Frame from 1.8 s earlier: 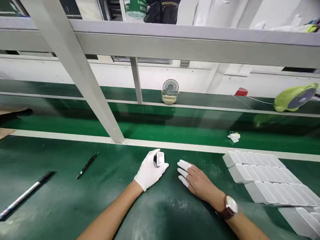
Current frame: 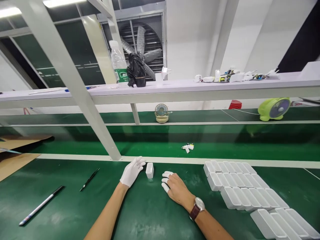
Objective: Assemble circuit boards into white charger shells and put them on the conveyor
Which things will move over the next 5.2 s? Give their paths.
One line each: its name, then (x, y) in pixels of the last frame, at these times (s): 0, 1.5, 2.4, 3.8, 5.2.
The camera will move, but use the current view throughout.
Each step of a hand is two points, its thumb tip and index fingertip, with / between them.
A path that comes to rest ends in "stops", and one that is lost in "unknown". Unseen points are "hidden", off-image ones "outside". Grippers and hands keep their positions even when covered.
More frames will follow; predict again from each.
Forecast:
white charger shell: (150, 170) (151, 170) (157, 179) (158, 184) (158, 185)
circuit board with plug cap: (189, 147) (166, 176) (161, 174) (158, 176) (158, 177)
left hand: (137, 158)/(142, 157) (149, 169)/(148, 160) (158, 185)/(157, 170) (161, 189)/(161, 173) (161, 188)/(162, 174)
right hand: (164, 185)/(162, 182) (174, 185)/(171, 170) (173, 186)/(169, 173) (169, 190)/(163, 178) (169, 191)/(162, 179)

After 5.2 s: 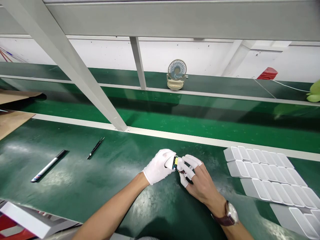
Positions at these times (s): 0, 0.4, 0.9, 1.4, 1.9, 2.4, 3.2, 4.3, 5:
white charger shell: (170, 163) (170, 163) (170, 163) (171, 163) (173, 159) (172, 158) (171, 162) (173, 166) (176, 163)
circuit board with plug cap: (177, 163) (176, 163) (177, 163) (177, 163) (170, 157) (168, 152) (166, 155) (169, 159) (170, 160)
left hand: (174, 167)/(175, 154) (173, 167)/(175, 154) (175, 167)/(175, 154) (175, 168)/(176, 154) (171, 163)/(173, 153) (168, 156)/(170, 152) (168, 161)/(170, 155) (163, 157)/(167, 146) (167, 154)/(170, 154)
right hand: (185, 174)/(180, 163) (184, 173)/(180, 164) (185, 173)/(180, 163) (182, 173)/(179, 162) (188, 169)/(186, 158) (181, 171)/(177, 159) (178, 173)/(173, 164) (177, 169)/(170, 161) (175, 168)/(170, 162)

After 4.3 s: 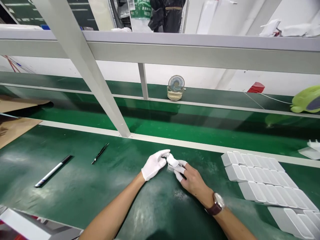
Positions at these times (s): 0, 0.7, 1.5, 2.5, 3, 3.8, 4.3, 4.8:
white charger shell: (176, 168) (190, 161) (188, 158) (191, 163) (186, 163) (174, 136) (123, 113) (123, 113)
circuit board with plug cap: (173, 162) (185, 157) (185, 155) (191, 157) (183, 158) (170, 133) (120, 110) (120, 110)
left hand: (167, 160)/(170, 151) (171, 157)/(172, 158) (171, 157)/(173, 159) (177, 171)/(176, 155) (177, 171)/(175, 163) (165, 136)/(162, 133) (160, 134)/(157, 132) (192, 151)/(188, 148)
right hand: (179, 172)/(173, 165) (178, 171)/(173, 166) (179, 174)/(181, 165) (187, 163)/(181, 160) (181, 173)/(177, 165) (181, 177)/(174, 169) (179, 177)/(176, 176) (172, 182)/(177, 179)

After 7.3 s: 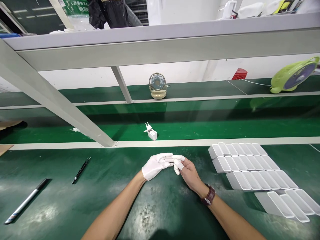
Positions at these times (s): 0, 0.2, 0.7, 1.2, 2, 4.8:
left hand: (170, 165)/(172, 155) (170, 164)/(172, 155) (169, 164)/(171, 155) (168, 161)/(170, 152) (164, 155)/(166, 151) outside/(307, 213)
right hand: (175, 162)/(172, 157) (176, 161)/(171, 157) (175, 162)/(172, 160) (176, 162)/(177, 156) (172, 166)/(170, 172) unknown

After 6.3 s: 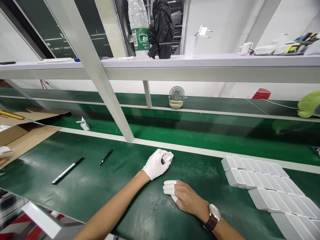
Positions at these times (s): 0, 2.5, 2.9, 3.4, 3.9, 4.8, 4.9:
circuit board with plug cap: (317, 150) (317, 150) (317, 150) (317, 150) (317, 150) (221, 137) (217, 136)
left hand: (168, 162)/(168, 155) (172, 162)/(169, 151) (171, 165)/(168, 150) (172, 166)/(171, 154) (165, 153)/(165, 146) (165, 154)/(167, 153) (165, 155)/(167, 153)

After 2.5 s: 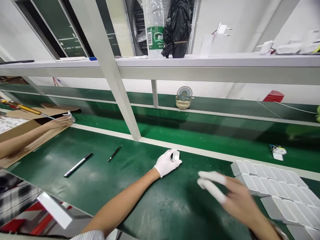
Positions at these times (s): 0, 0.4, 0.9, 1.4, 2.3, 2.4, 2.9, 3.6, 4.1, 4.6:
white charger shell: (175, 156) (176, 158) (176, 159) (176, 159) (176, 159) (176, 159) (177, 160) (177, 161) (179, 165) (178, 167)
circuit board with plug cap: (278, 151) (278, 151) (278, 151) (278, 151) (220, 137) (215, 136) (191, 168) (200, 170) (192, 161) (186, 161)
left hand: (180, 162)/(176, 151) (179, 165)/(176, 149) (180, 166)/(179, 153) (173, 152)/(172, 145) (173, 154)/(175, 152) (173, 154)/(175, 153) (176, 157)/(177, 152) (181, 169)/(181, 156) (182, 171)/(182, 155) (182, 172)/(183, 157)

